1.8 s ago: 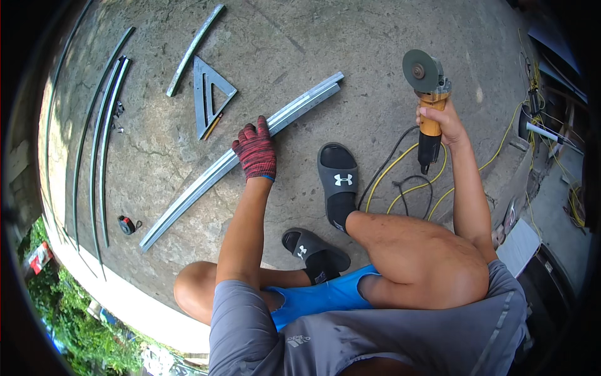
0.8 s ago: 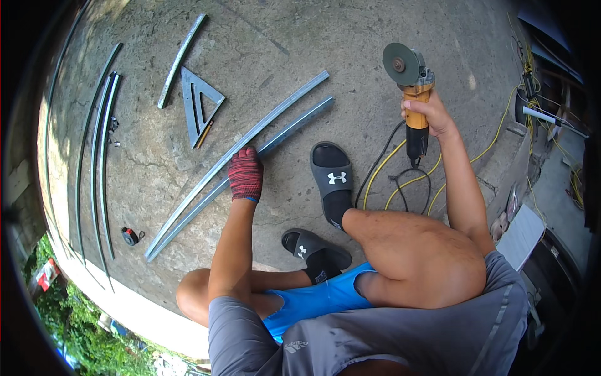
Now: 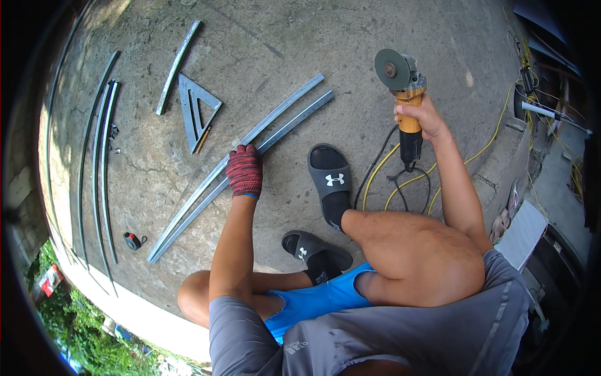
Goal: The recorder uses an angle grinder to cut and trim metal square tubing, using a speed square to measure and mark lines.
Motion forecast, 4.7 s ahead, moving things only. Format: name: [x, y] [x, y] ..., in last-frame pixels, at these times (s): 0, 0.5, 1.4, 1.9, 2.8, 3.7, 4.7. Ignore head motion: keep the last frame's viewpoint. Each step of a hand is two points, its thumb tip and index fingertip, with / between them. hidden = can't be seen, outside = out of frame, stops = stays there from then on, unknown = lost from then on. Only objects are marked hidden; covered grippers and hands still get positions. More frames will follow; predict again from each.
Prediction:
orange angle grinder: [408, 103] [408, 104] [407, 106] [405, 112] [396, 112] [371, 112] [371, 110]
long galvanized square tube: [246, 164] [247, 163] [250, 173] [277, 184] [289, 162] [285, 176] [285, 176]
long galvanized square tube: [235, 152] [235, 151] [245, 167] [271, 180] [261, 163] [266, 163] [266, 163]
left hand: [258, 158]/[251, 152] [256, 164]/[249, 156] [258, 172]/[245, 163] [283, 178]/[271, 168] [292, 92]/[283, 73] [304, 141]/[314, 116] [303, 138]/[316, 115]
right hand: [398, 108]/[397, 98] [398, 109]/[397, 99] [398, 111]/[396, 102] [395, 116]/[395, 108] [386, 117]/[385, 108] [359, 120]/[363, 117] [359, 119]/[362, 116]

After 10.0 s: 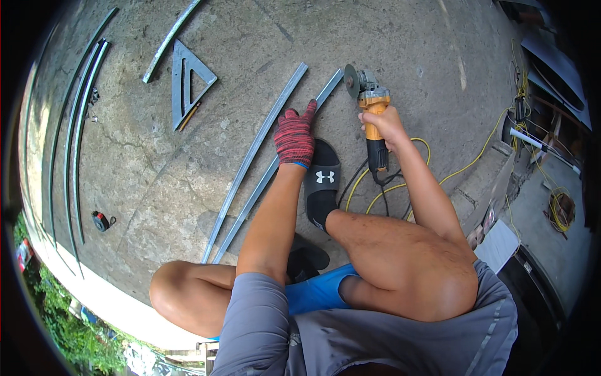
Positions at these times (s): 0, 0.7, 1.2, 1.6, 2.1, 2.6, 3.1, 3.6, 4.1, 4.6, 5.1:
orange angle grinder: [374, 107] [369, 104] [369, 100] [369, 96] stops
left hand: [300, 128]/[312, 104] [299, 122]/[309, 100] [302, 121]/[311, 100] [301, 122]/[311, 98] [301, 121]/[310, 98] [302, 120]/[310, 98] stops
right hand: [360, 116]/[363, 113] [355, 113]/[358, 109] [355, 107]/[358, 106] [355, 103]/[358, 101] stops

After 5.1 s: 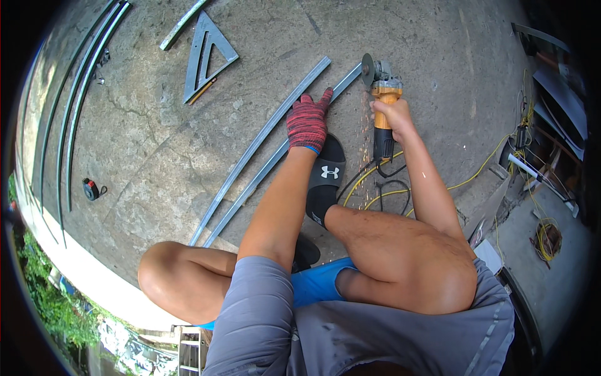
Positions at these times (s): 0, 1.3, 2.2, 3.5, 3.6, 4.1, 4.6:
orange angle grinder: [386, 99] [398, 115] [396, 118] [396, 109] stops
long galvanized square tube: [282, 150] [279, 151] [267, 156] [270, 165] stops
left hand: [318, 110]/[326, 93] [311, 119]/[320, 99] [292, 130]/[299, 109] [300, 131]/[317, 113] stops
right hand: [371, 105]/[374, 102] [386, 116]/[386, 112] [383, 123]/[384, 119] [387, 119]/[389, 112] stops

